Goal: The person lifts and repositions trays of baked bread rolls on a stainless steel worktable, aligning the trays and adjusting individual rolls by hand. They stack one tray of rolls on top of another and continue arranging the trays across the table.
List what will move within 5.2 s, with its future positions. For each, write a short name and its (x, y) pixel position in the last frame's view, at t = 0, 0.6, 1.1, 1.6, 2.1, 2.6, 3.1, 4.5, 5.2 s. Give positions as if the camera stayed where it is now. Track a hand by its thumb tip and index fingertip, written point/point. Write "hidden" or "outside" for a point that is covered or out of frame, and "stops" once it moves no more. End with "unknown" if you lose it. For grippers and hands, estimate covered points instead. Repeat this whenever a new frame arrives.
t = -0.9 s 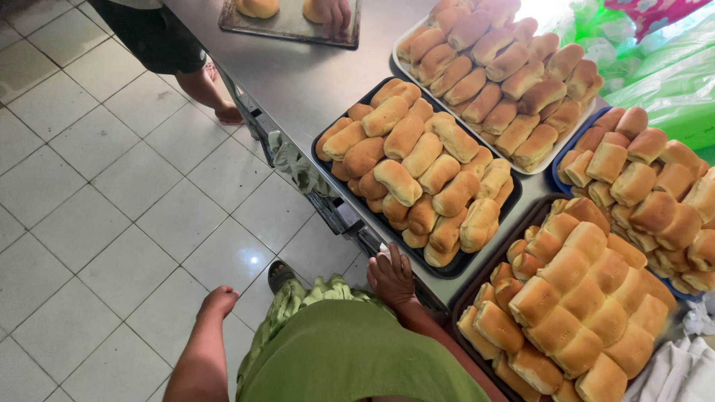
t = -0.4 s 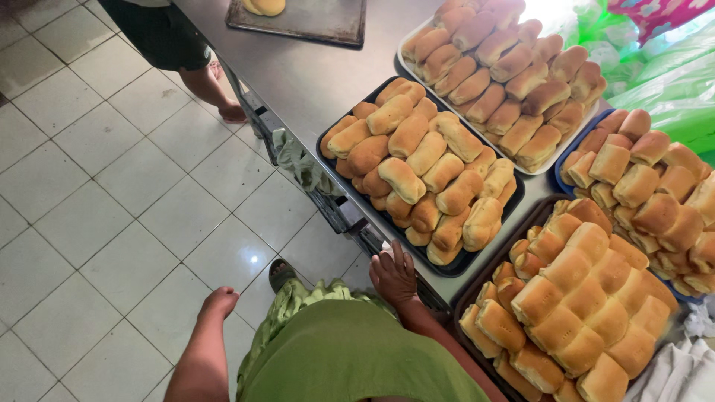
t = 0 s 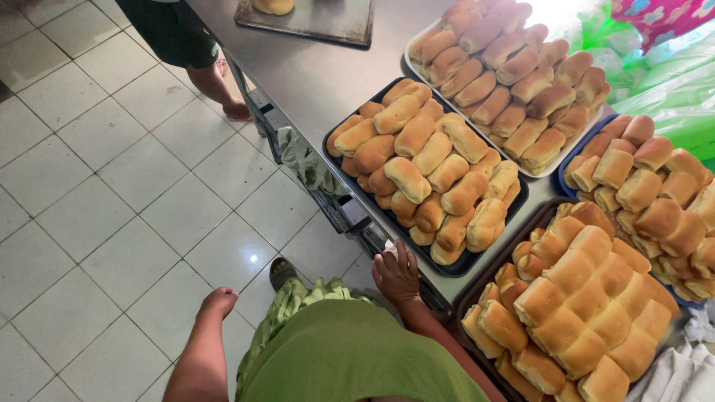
metal baking sheet with round swirl buns: (306, 16) (306, 16) (306, 16) (306, 16) (306, 16) (306, 16) (306, 16) outside outside
left hand: (247, 286)/(236, 282) (245, 292)/(235, 288) (247, 291)/(236, 288) (246, 297)/(236, 294) (242, 299)/(235, 297) (217, 256)/(212, 252) (172, 247)/(169, 245) (260, 50)/(265, 43) (313, 39)/(317, 29)
right hand: (375, 260)/(379, 256) (376, 259)/(380, 254) (376, 258)/(380, 254) (375, 257)/(380, 253) (379, 268)/(381, 265) (336, 220)/(335, 210) (348, 184)/(346, 181) (385, 70)/(387, 81) (426, 47)/(436, 51)

